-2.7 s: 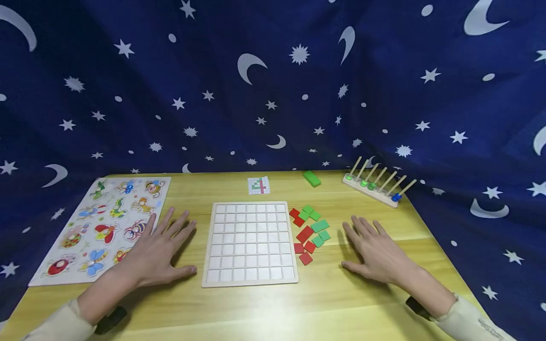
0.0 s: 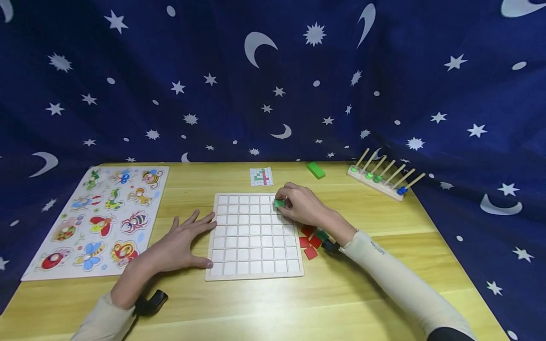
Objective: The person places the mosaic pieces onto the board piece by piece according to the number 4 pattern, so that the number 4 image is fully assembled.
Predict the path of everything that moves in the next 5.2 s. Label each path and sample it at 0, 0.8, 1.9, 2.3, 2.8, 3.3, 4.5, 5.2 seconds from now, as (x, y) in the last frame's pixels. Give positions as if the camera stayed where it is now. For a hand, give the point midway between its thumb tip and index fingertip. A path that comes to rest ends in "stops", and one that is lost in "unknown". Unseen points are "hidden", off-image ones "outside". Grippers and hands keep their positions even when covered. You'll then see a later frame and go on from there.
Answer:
teal green square tile: (278, 203) (265, 199) stops
teal green square tile: (327, 219) (327, 219) (327, 219) (328, 218) (329, 215) (305, 213) (255, 210) (254, 210)
right hand: (283, 206) (268, 201) (325, 211) (337, 219) (335, 218) (310, 216) (261, 212) (262, 212)

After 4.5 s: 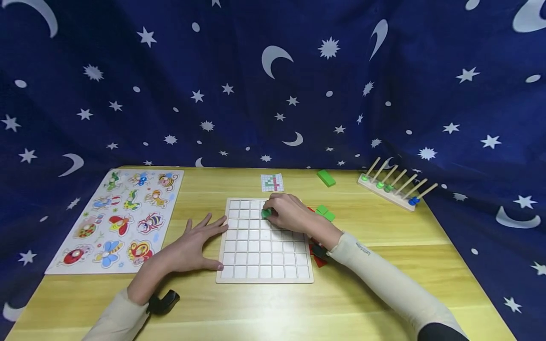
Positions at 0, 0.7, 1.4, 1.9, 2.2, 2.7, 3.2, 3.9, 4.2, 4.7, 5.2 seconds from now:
light green square tile: (328, 216) (328, 216) (329, 215) (329, 214) (332, 214) (308, 216) (279, 221) (254, 223) stops
right hand: (272, 216) (272, 217) (322, 213) (336, 216) (338, 218) (313, 220) (283, 225) (260, 228) (259, 226) (297, 213) (330, 211)

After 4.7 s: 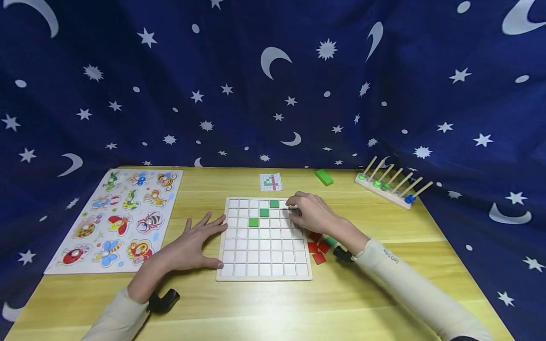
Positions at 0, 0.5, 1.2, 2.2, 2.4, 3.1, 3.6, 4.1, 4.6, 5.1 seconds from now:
light green square tile: (320, 207) (320, 208) (298, 211) (245, 230) (241, 232) stops
teal green square tile: (328, 226) (328, 226) (328, 226) (328, 226) (328, 226) (328, 226) (327, 225) (327, 225) (327, 222) (296, 225)
right hand: (296, 212) (328, 209) (302, 213) (253, 234) (248, 237) (248, 237) (294, 224) (333, 227) (333, 225) (300, 230)

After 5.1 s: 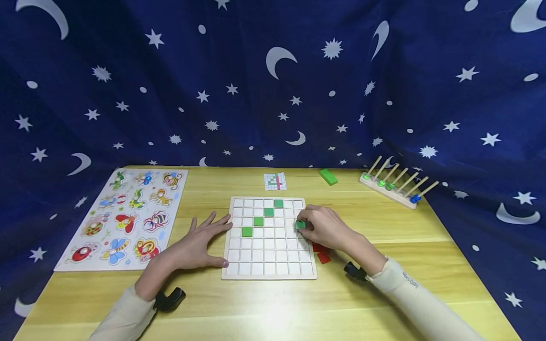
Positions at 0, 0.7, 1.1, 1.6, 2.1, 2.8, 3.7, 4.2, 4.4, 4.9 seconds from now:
teal green square tile: (300, 224) (256, 240) (246, 242) stops
right hand: (305, 230) (261, 245) (251, 247) (255, 248) (307, 242) (344, 245) (335, 218) (333, 218) (333, 217) (322, 219)

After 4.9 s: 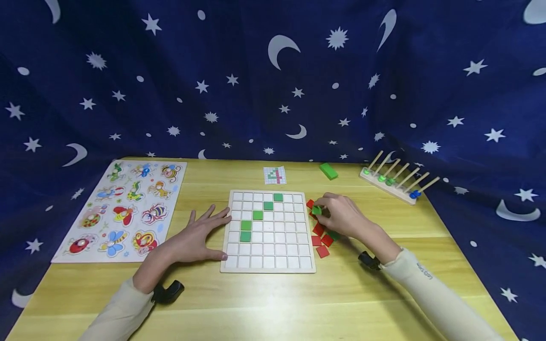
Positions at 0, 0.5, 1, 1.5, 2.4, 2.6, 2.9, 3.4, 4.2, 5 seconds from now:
light green square tile: (317, 210) (273, 229) (257, 236) stops
teal green square tile: (334, 234) (334, 234) (334, 234) (334, 234) (334, 234) (334, 234) (335, 233) (336, 235) (291, 234) (269, 236)
right hand: (322, 214) (280, 233) (264, 240) (263, 237) (328, 224) (334, 226) (338, 234) (343, 238) (295, 239) (272, 241)

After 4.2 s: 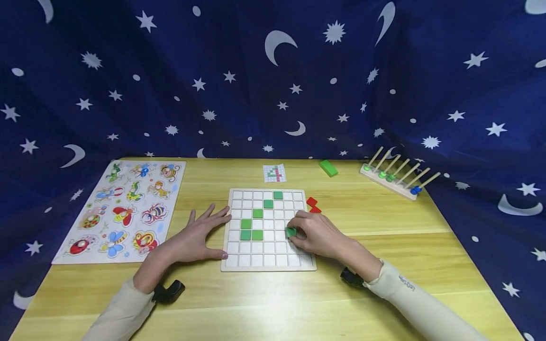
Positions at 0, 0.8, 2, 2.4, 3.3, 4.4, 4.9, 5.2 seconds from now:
teal green square tile: (291, 232) (269, 235) stops
red square tile: (311, 202) (311, 202) (312, 200) (313, 198) (286, 202) (279, 204) stops
right hand: (295, 237) (272, 240) (316, 202) (317, 200) (289, 206) (286, 207) (316, 208) (328, 212)

